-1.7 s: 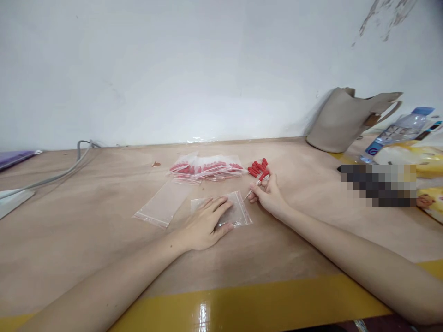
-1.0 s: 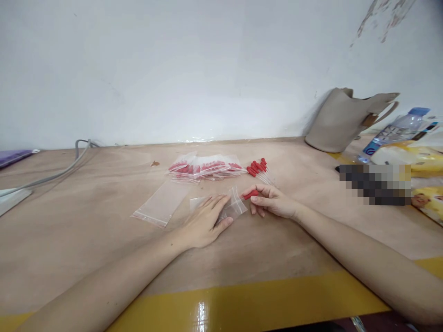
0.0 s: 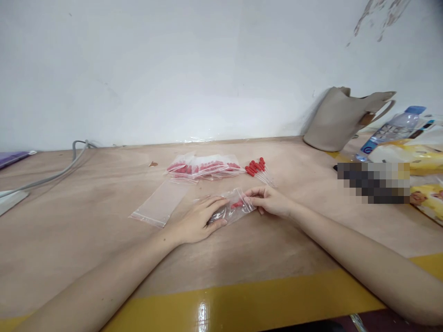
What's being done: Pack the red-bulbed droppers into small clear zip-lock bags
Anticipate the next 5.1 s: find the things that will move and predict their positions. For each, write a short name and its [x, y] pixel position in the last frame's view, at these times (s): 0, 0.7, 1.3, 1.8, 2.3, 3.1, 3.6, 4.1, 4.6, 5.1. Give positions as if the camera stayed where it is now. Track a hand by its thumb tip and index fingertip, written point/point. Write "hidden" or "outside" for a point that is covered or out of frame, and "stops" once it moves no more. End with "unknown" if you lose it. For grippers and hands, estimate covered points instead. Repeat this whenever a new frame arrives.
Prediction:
red-bulbed dropper: hidden hidden hidden [268, 179] [257, 188] [250, 203] [233, 210] stops
left hand: [227, 221]/[232, 202] [224, 219]/[221, 215] [224, 221]/[230, 206] [224, 222]/[231, 204] [225, 221]/[230, 201] [225, 221]/[230, 201] [226, 221]/[231, 200] [225, 220]/[222, 214] stops
right hand: [242, 200]/[243, 203] [246, 199]/[249, 195] [252, 178]/[255, 182] [260, 176]/[270, 163] [261, 182]/[264, 179] [258, 205]/[256, 201] [247, 206]/[247, 212] [250, 197]/[251, 189] [255, 177]/[258, 183] [253, 175]/[255, 160]

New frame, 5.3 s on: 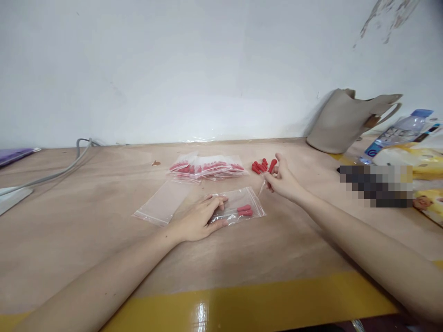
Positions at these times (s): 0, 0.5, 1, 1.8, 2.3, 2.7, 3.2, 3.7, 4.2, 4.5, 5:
red-bulbed dropper: [269, 174] [252, 194] [244, 201] [234, 207] stops
red-bulbed dropper: hidden hidden hidden hidden [274, 167] [270, 176] [252, 191] [245, 200] [232, 203] stops
left hand: [227, 222]/[223, 215] [227, 222]/[231, 202] [228, 221]/[232, 201] [228, 223]/[233, 205] [228, 222]/[233, 206] [228, 222]/[233, 206] [227, 221]/[231, 196] [228, 221]/[232, 196] [228, 221]/[233, 196] [228, 222]/[231, 201] [227, 223]/[231, 202]
right hand: [262, 174]/[274, 155] [262, 190]/[259, 186] [257, 200]/[255, 196] [262, 173]/[265, 176] [264, 165]/[267, 169] [265, 171]/[276, 163] [259, 186]/[263, 182] [255, 197]/[258, 194] [244, 197]/[246, 200] [266, 174]/[267, 173] [269, 170]/[272, 170]

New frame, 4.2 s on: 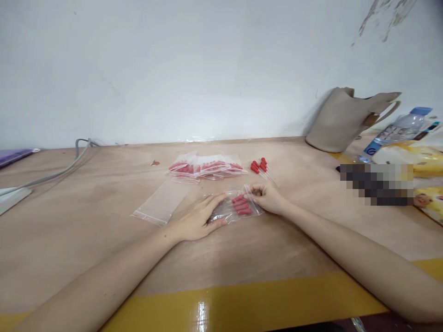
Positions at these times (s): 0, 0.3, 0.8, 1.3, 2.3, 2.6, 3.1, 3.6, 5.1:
red-bulbed dropper: hidden hidden [272, 169] [266, 174] [256, 186] [251, 190] [240, 197] [234, 198] [230, 200]
right hand: [243, 196]/[245, 200] [265, 173]/[266, 172] [268, 170]/[271, 169] [261, 177]/[270, 158] [261, 179]/[267, 175] [254, 187]/[261, 185] [248, 191]/[253, 191] [244, 194]/[249, 194] [250, 186]/[248, 189]

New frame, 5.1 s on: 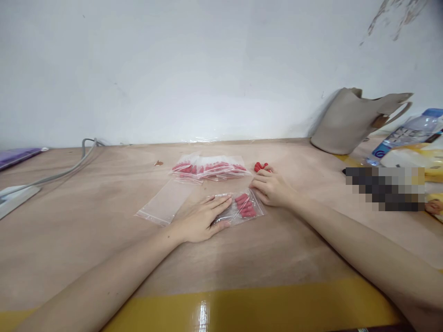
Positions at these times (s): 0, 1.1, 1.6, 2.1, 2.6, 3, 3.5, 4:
clear zip-lock bag: [237, 207] [238, 209] [240, 210] [239, 213] [236, 214] [235, 211] [241, 189] [202, 158]
clear zip-lock bag: [167, 201] [167, 201] [167, 201] [167, 201] [167, 201] [167, 201] [165, 200] [214, 210]
right hand: [254, 188]/[252, 191] [258, 200]/[247, 200] [260, 200]/[254, 201] [273, 233]/[251, 214] [260, 223]/[251, 220] [257, 225]/[240, 200] [263, 186]/[250, 183] [207, 153]/[204, 152]

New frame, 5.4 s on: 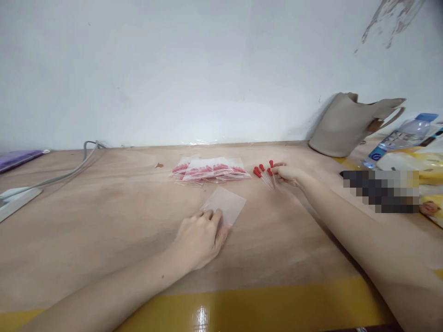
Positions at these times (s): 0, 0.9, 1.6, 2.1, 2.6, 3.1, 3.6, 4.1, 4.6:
clear zip-lock bag: [221, 211] [218, 231] [217, 224] [221, 219] [222, 218] [222, 218] [222, 217] [221, 217] [223, 213]
red-bulbed dropper: [273, 172] hidden [277, 165] [266, 193] [261, 193] [261, 193] [261, 194] [257, 197] [248, 211]
left hand: [225, 222]/[221, 215] [225, 229]/[228, 211] [231, 220]/[231, 205] [232, 230]/[236, 209] [234, 229]/[236, 207] [234, 227]/[241, 213] [234, 228]/[240, 212] [236, 229]/[237, 203] [236, 225]/[237, 202]

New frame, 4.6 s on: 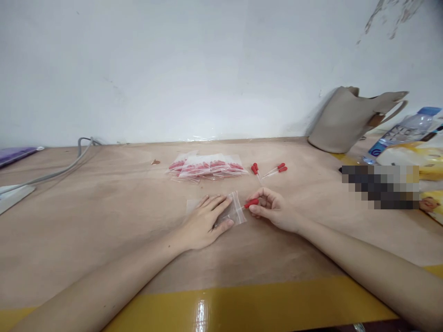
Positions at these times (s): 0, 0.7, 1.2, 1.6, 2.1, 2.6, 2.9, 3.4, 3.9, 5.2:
clear zip-lock bag: [218, 210] [229, 205] [231, 203] stops
red-bulbed dropper: [244, 207] [243, 207] [234, 212] stops
red-bulbed dropper: [276, 172] hidden hidden [276, 172] [285, 169] [263, 186] [249, 199] [233, 207] stops
red-bulbed dropper: [274, 169] [274, 169] [274, 169] [274, 169] [274, 169] [274, 169] [274, 169] [274, 169] [278, 170] [233, 203]
left hand: [232, 222]/[233, 199] [223, 221]/[230, 205] [223, 219]/[231, 205] stops
right hand: [251, 207]/[255, 201] [251, 208]/[253, 206] [257, 196]/[251, 196] [280, 167]/[286, 173] [289, 163]/[292, 163] [273, 176]/[278, 176] [255, 199]/[257, 196] [266, 178]/[266, 177] [275, 166]/[278, 164] [246, 194]/[246, 199]

